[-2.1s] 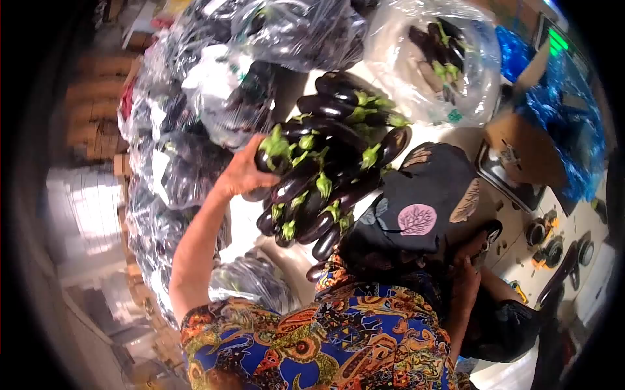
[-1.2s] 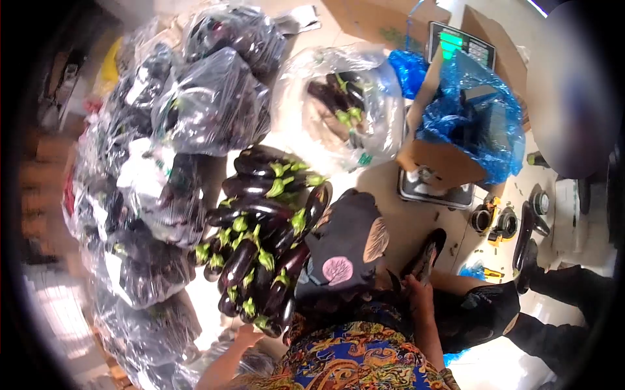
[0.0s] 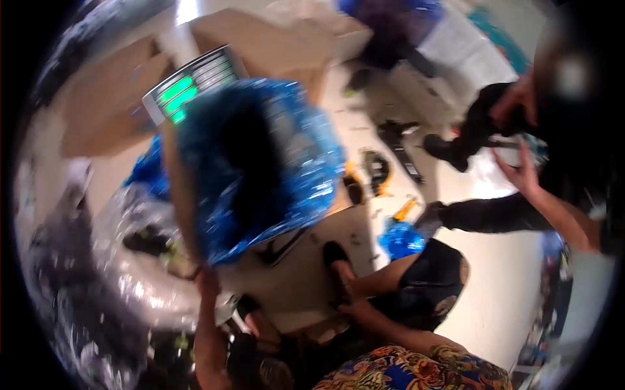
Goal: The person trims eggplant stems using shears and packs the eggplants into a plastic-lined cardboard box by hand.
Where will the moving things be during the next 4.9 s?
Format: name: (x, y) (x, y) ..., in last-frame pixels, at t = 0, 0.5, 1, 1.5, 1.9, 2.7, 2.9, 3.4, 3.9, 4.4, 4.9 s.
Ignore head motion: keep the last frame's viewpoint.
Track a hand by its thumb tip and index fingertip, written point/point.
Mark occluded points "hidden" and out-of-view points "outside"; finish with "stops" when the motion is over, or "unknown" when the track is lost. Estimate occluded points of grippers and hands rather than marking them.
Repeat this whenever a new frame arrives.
open clear plastic bag: (151, 255) (171, 285) (175, 281) (175, 280) (174, 282) (177, 318) stops
left hand: (213, 276)/(208, 272) (243, 315)/(239, 312) (228, 300)/(226, 295) (232, 301)/(231, 296) (217, 300)/(219, 299) (202, 310)/(198, 298) (305, 357)/(307, 338) (395, 382)/(405, 372) (366, 361)/(368, 353) (359, 360)/(371, 342) (352, 356)/(360, 340)
right hand: (338, 307)/(343, 290) (339, 310)/(341, 297) (339, 309)/(340, 300) (341, 308)/(344, 303) (343, 306)/(346, 302) (331, 313)/(337, 303) (329, 313)/(334, 319) (330, 314)/(333, 317) (334, 316)/(338, 323) (334, 315)/(337, 319) (341, 320)/(342, 322)

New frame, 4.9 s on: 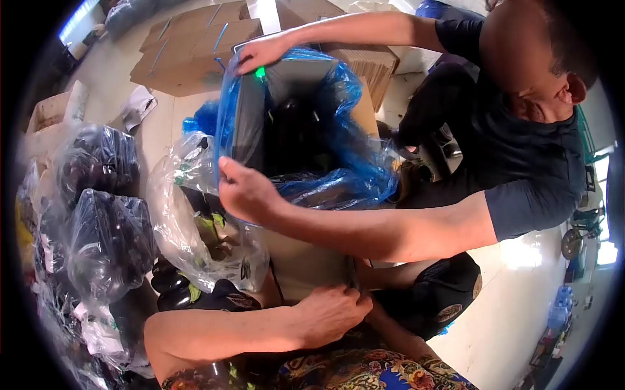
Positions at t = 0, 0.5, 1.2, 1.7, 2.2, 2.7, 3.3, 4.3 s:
left hand: (347, 318)/(359, 304) (348, 316)/(357, 306) (353, 321)/(358, 311) (346, 317)/(357, 305) (216, 249)/(220, 243) (245, 253)/(247, 250) (247, 247)/(245, 240) (228, 204)/(208, 207)
right hand: (345, 298)/(345, 302) (345, 297)/(346, 299) (342, 294)/(342, 294) (342, 294)/(342, 296) (341, 296)/(343, 299) (337, 291)/(339, 293) (339, 293)/(342, 293) (347, 291)/(350, 287)

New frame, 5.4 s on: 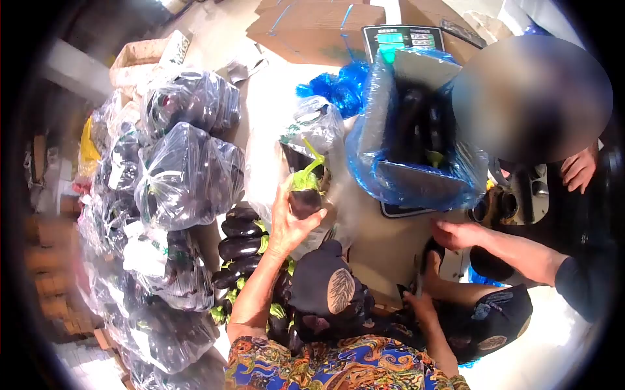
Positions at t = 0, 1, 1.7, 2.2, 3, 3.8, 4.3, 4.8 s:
eggplant with long hooked stem: (306, 198) (413, 167) (475, 111) stops
left hand: (323, 213)/(297, 175) (421, 202)/(423, 137) (453, 257)/(472, 237) (423, 280)/(443, 260) (419, 289)/(438, 272) (420, 285)/(440, 267) stops

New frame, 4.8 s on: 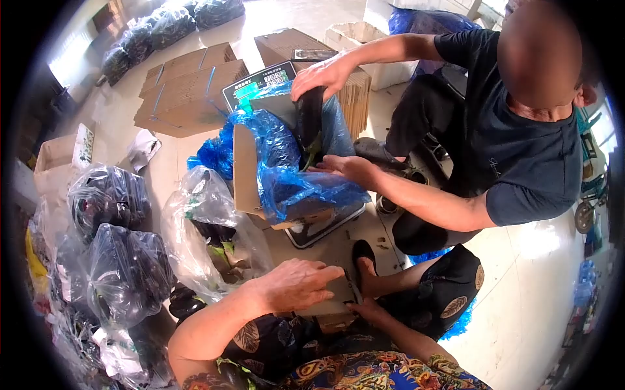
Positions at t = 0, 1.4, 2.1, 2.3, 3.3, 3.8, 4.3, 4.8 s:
long purple eggplant with straight stem: hidden hidden hidden hidden (205, 233) (210, 234) (199, 238) (190, 226)
blue plastic box liner: (298, 156) (295, 164) (302, 156) (301, 160) (295, 137) stops
left hand: (328, 295)/(340, 272) (250, 184)/(264, 170) (262, 153)/(277, 138) (265, 182)/(268, 182) (227, 256)/(216, 251) (224, 247)/(218, 251) (200, 247)/(198, 243) (191, 223)/(178, 219)

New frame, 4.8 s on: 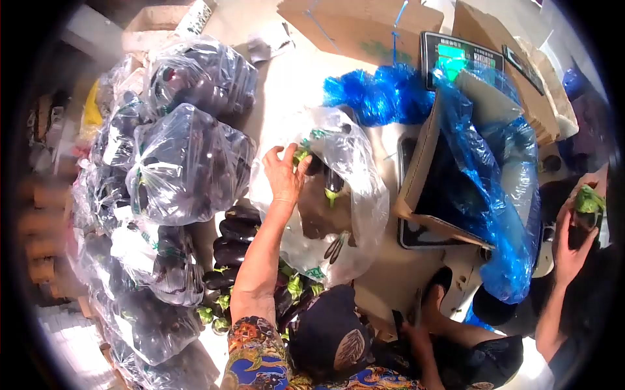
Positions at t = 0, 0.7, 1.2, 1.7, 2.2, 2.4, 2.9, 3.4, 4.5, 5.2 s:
metal shears with black handles: (414, 312) (421, 313) (458, 324) (472, 336) (496, 338) (490, 336) (449, 312) (424, 319) (404, 312) (408, 313)
long purple eggplant with straight stem: (307, 162) (396, 289) (463, 371) (459, 355) (469, 311) (458, 304) (471, 308) (209, 304) hidden hidden
left hand: (308, 158)/(293, 144) (415, 207)/(408, 204) (528, 295)/(523, 285) (521, 298)/(518, 288) (510, 295)/(515, 286) (502, 295)/(508, 287) (513, 284)/(515, 278) (274, 262)/(265, 227) (239, 293)/(238, 282) (256, 290)/(251, 274)
right hand: (404, 325)/(407, 321) (406, 328)/(415, 319) (434, 346)/(452, 323) (452, 350)/(481, 326) (475, 351)/(508, 327) (469, 350)/(500, 325) (430, 323)/(451, 307) (415, 326)/(414, 321) (391, 318)/(392, 318) (392, 323)/(395, 319)

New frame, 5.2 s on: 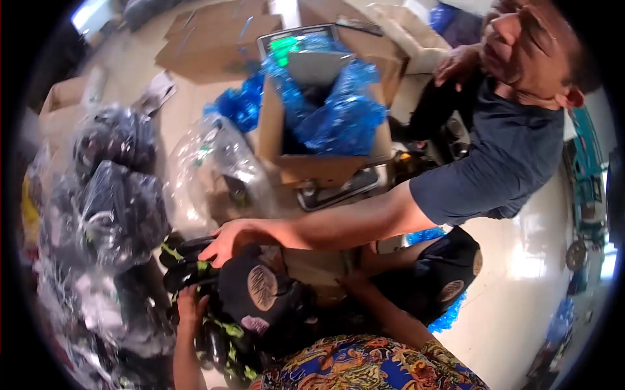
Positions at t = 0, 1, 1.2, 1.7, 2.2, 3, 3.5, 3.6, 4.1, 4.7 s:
metal shears with black handles: (346, 267) (346, 272) (344, 268) (343, 265) (342, 263) (342, 260) (340, 258) (341, 258) (374, 231) (414, 231)
plump purple eggplant with short stem: (235, 187) (235, 187) (235, 187) (235, 187) (235, 187) (231, 178) (233, 190) (233, 188) (295, 187) (367, 186)
open clear plastic bag: (221, 175) (235, 177) (236, 174) (247, 175) (247, 187) (235, 174) stops
left hand: (204, 299)/(195, 287) (236, 207)/(242, 197) (245, 193)/(249, 182) (257, 190)/(254, 178) (230, 195)/(234, 186) (239, 184)/(228, 168) (236, 204)/(222, 172) (238, 204)/(222, 171) (303, 196)/(319, 143) (377, 206)/(425, 176)
right hand: (335, 281)/(338, 278) (336, 282)/(340, 277) (333, 276)/(343, 278) (337, 287)/(337, 290) (335, 273)/(339, 270) (336, 273)/(341, 273) (334, 273)/(338, 270) (335, 273)/(339, 269) (361, 256)/(380, 219) (401, 257)/(427, 219)

